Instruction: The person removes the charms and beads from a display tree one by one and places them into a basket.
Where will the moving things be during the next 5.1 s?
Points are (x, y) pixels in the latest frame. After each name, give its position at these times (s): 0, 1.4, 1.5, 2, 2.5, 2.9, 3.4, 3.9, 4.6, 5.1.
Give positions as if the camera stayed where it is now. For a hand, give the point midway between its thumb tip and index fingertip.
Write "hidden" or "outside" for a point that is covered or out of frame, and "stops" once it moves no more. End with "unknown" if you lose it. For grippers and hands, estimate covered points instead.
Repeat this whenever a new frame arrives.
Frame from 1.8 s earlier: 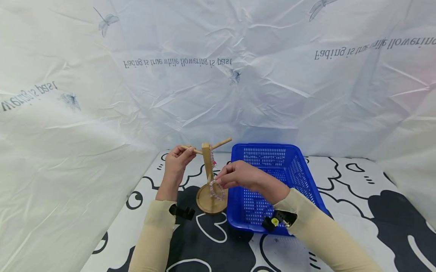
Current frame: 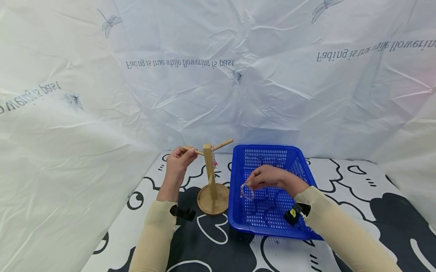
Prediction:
pale pink bead bracelet: (247, 192) (251, 198) (251, 198) (253, 197) (254, 196) stops
right hand: (249, 186) (252, 193) (252, 193) (255, 191) (257, 189) (257, 189) (259, 189) (261, 190) stops

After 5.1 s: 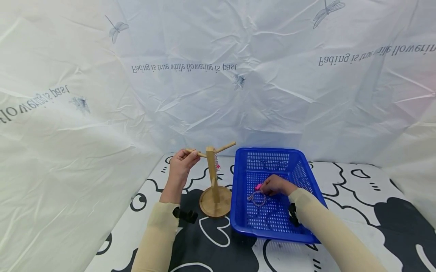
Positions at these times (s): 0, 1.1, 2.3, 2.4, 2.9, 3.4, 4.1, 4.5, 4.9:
right hand: (264, 194) (266, 189) (246, 158) (244, 155) (237, 144) (235, 146) (235, 149) (234, 151) (232, 157)

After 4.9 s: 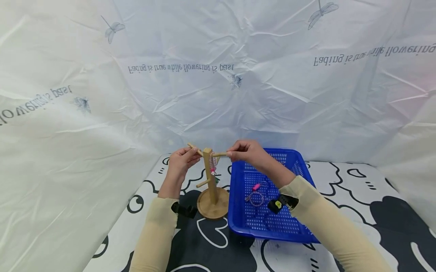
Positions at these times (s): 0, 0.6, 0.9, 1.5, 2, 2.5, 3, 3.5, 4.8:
left hand: (198, 148) (204, 144) (208, 142) (209, 142) (209, 143) (204, 143) (198, 150) (196, 159) (196, 174)
right hand: (229, 155) (219, 161) (209, 162) (209, 164) stops

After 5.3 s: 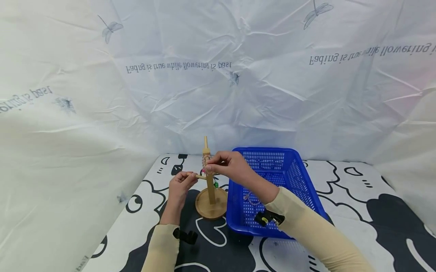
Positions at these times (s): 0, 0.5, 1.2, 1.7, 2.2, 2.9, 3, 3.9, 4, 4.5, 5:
right hand: (208, 167) (216, 165) (216, 164) (210, 156) (209, 156) (210, 158) (210, 158) (211, 165) stops

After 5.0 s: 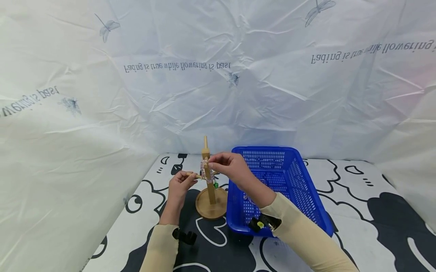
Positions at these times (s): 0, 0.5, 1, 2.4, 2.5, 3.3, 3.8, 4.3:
clear bead bracelet with pink charm: (207, 172) (206, 170) (206, 170) (218, 177) (220, 179) (235, 181) (239, 184) (243, 185)
right hand: (209, 165) (208, 163) (209, 164) (219, 171) (221, 172) (236, 174) (243, 178) (246, 179)

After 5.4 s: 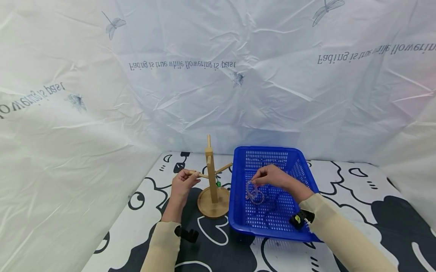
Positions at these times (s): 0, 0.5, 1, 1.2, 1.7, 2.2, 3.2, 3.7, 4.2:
clear bead bracelet with pink charm: (251, 190) (255, 193) (257, 194) (258, 194) (260, 192) (261, 190) (263, 189) stops
right hand: (254, 184) (257, 186) (261, 187) (262, 187) (266, 185) (268, 184) (273, 185) (273, 187) (273, 189)

